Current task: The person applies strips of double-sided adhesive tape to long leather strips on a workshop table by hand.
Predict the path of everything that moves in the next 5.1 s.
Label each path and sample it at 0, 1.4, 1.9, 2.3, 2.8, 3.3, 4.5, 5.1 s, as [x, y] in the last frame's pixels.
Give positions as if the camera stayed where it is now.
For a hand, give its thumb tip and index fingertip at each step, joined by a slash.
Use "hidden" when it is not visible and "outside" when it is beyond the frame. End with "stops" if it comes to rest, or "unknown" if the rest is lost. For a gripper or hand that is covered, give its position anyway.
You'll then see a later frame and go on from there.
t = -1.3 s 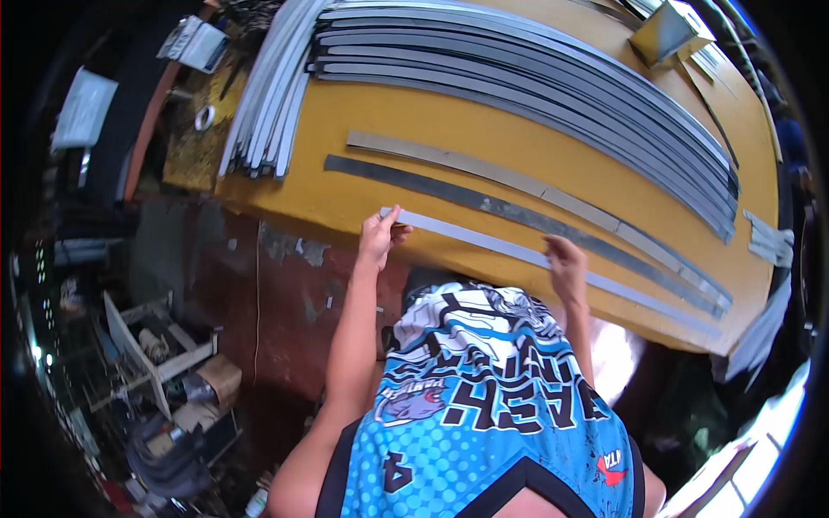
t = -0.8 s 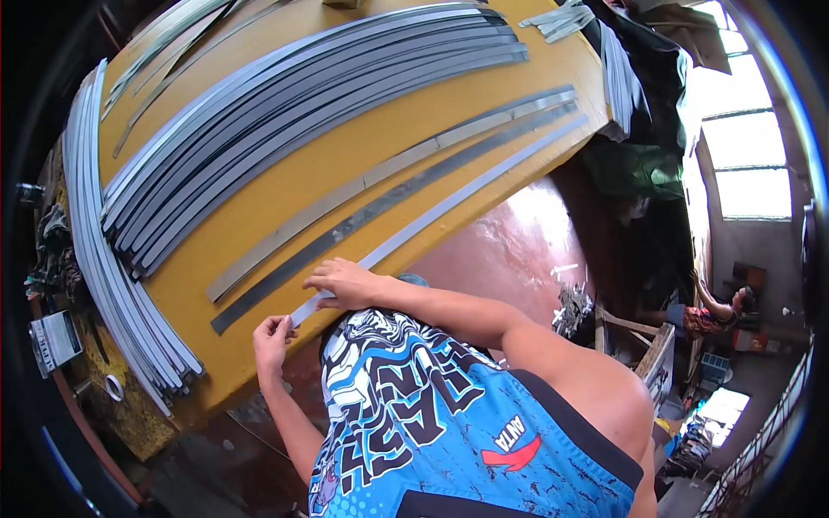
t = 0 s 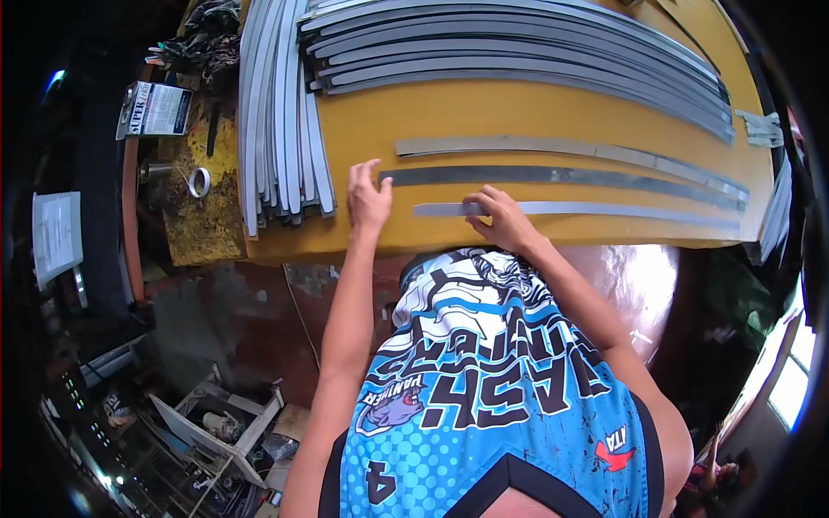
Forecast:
light gray flexible strip: [583, 208] [533, 206] [529, 203] stops
left hand: [387, 179]/[377, 164] [375, 200]/[375, 179] [370, 187]/[371, 170] [367, 182]/[371, 171] [366, 182]/[371, 174] [365, 182]/[369, 169] [366, 188]/[367, 165] [368, 189]/[363, 159]
right hand: [470, 220]/[467, 204] [420, 201]/[418, 183] [423, 192]/[421, 177] [425, 188]/[420, 174] stops

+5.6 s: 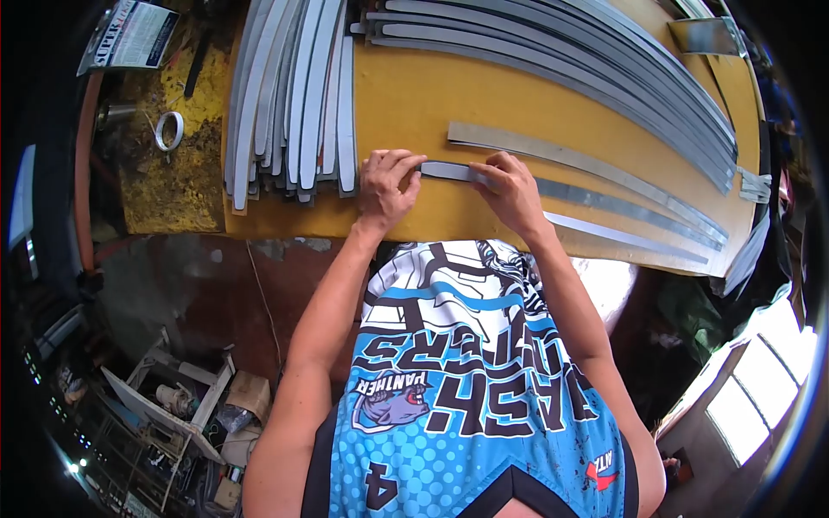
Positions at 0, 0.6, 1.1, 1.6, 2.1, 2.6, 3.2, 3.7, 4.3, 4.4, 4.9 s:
light gray flexible strip: [575, 224] [574, 225] [591, 230] [606, 226] [624, 226] [653, 260] stops
left hand: [413, 174]/[421, 159] [417, 173]/[422, 164] [425, 173]/[419, 168] [411, 153]/[409, 149] [450, 180]/[451, 172] [505, 300]/[508, 296] outside/[644, 515] outside outside [710, 517]/outside unknown
right hand: [478, 185]/[473, 167] [480, 186]/[476, 169] [469, 187]/[471, 170] [531, 227]/[549, 221] [493, 388]/[495, 390] [535, 374]/[528, 376] [514, 342]/[509, 337] [468, 354]/[462, 346] [522, 335]/[515, 329] [536, 326]/[529, 320] [569, 284]/[562, 285]

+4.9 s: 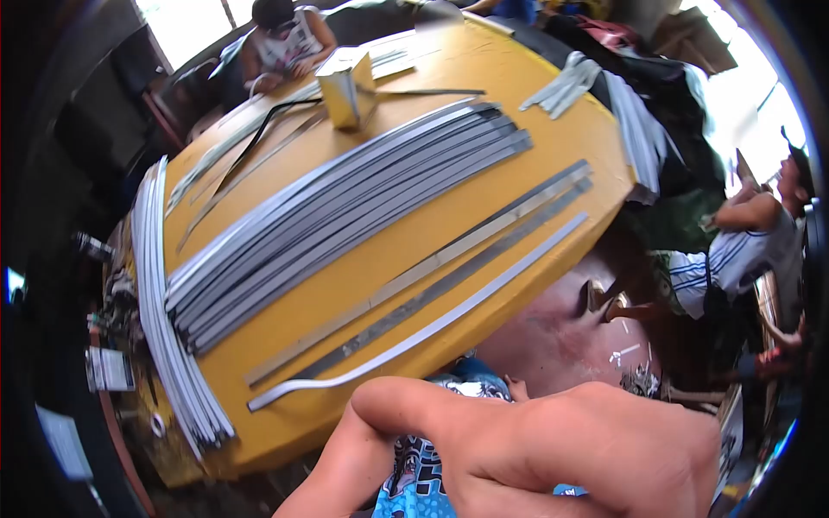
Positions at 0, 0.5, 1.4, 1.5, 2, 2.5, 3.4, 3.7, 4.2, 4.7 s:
light gray flexible strip: [429, 332] [429, 332] [429, 332] [352, 374] [354, 371] [353, 366] [355, 366] [343, 370] [355, 366] [356, 366]
left hand: outside [627, 390]/[637, 392] [269, 403]/[262, 398] [262, 405]/[252, 395] stops
right hand: [502, 376]/[501, 381] [507, 324]/[503, 332] [376, 377]/[385, 381] [328, 384]/[334, 380] [279, 397]/[278, 384] [287, 394]/[283, 386] [293, 388]/[289, 383] unknown

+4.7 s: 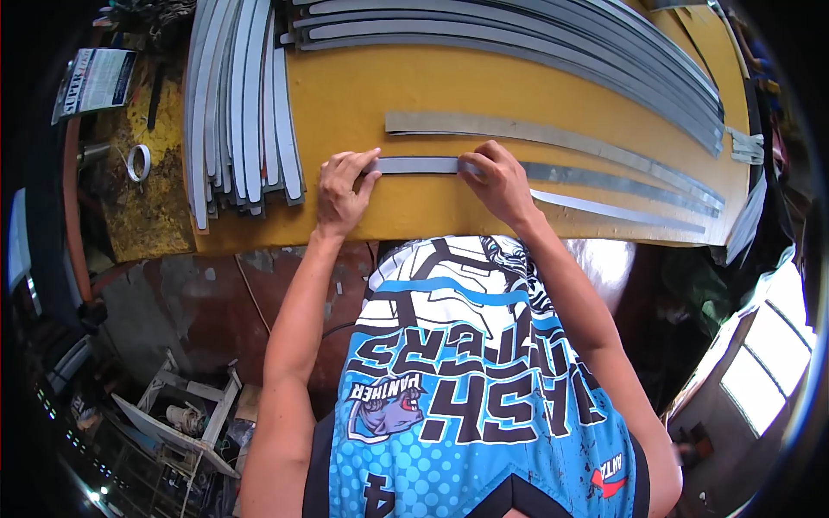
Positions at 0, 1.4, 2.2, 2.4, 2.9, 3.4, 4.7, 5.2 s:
light gray flexible strip: [551, 198] [551, 198] [547, 197] [546, 197] [545, 196] [546, 197] [574, 185] [575, 182]
left hand: [378, 173]/[377, 150] [380, 176]/[384, 143] [381, 175]/[392, 161] [381, 175]/[391, 160] [380, 175]/[390, 160] [424, 173]/[429, 154] [446, 174]/[447, 161] [446, 172]/[447, 160]
right hand: [467, 174]/[466, 165] [466, 175]/[465, 165] [467, 174]/[466, 164] [466, 173]/[465, 163] [465, 173]/[464, 162] [463, 172]/[464, 163] [522, 178]/[526, 167] [521, 179]/[524, 167]

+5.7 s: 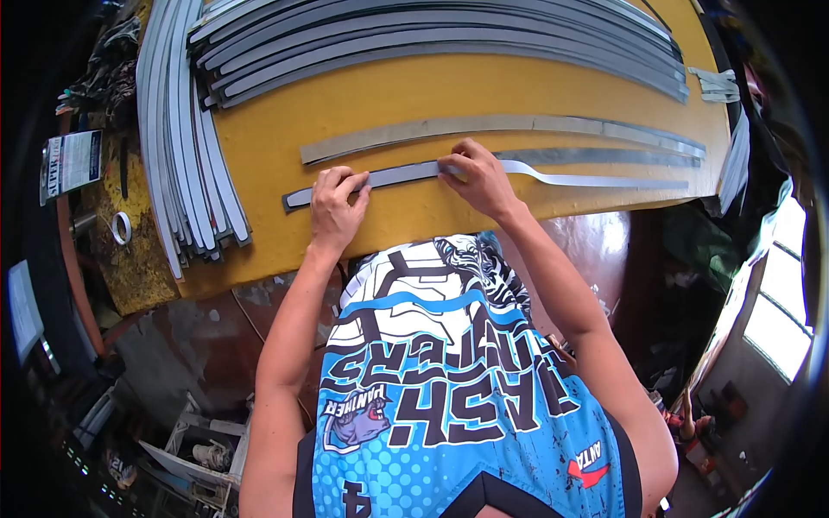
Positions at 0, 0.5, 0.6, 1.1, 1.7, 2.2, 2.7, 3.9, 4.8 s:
light gray flexible strip: [509, 166] [511, 166] [509, 164] [541, 173] [526, 162] [525, 159] [523, 160] [538, 160] [542, 158]
left hand: [366, 188]/[363, 176] [398, 184]/[402, 171] [419, 177]/[421, 164] [426, 176]/[427, 164] [433, 176]/[427, 164] [436, 175]/[427, 165] [437, 174]/[431, 163] [492, 167]/[492, 156] [491, 170]/[491, 158]
right hand: [445, 176]/[444, 162] [442, 176]/[442, 167] [441, 174]/[441, 164] [480, 175]/[477, 165] [507, 170]/[512, 158] [508, 166]/[511, 155] [509, 166]/[512, 154] [528, 165]/[529, 148] [550, 165]/[551, 155]

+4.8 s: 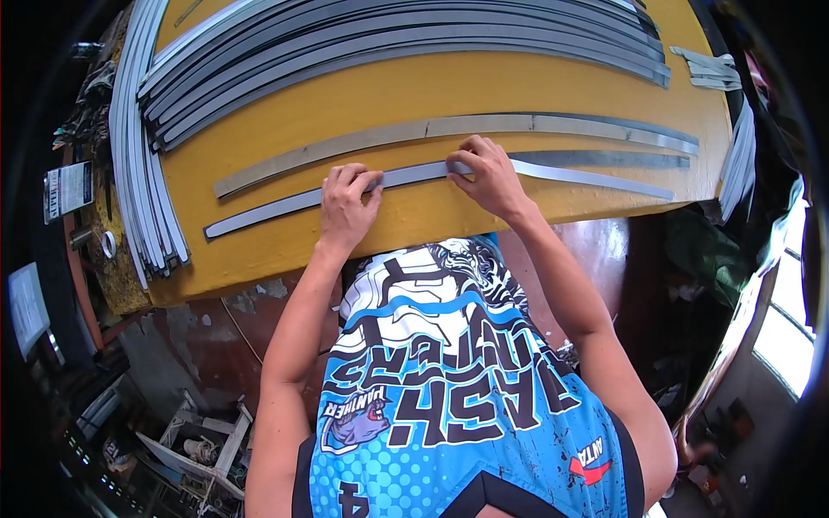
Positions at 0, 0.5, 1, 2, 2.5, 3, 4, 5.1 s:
light gray flexible strip: [440, 168] [442, 169] [468, 165] [477, 164] [479, 163] [482, 163] [507, 161] [516, 168]
left hand: [378, 189]/[376, 176] [382, 189]/[384, 175] [435, 179]/[431, 165] [433, 179]/[432, 166] [435, 179]/[432, 166] [434, 180]/[432, 166] [495, 169]/[493, 156] [492, 178]/[494, 165]
right hand: [453, 175]/[454, 164] [452, 175]/[454, 163] [461, 172]/[461, 160] [510, 169]/[508, 158] [510, 170]/[508, 156] [509, 169]/[508, 160] [509, 167]/[508, 153] [570, 174]/[569, 163]

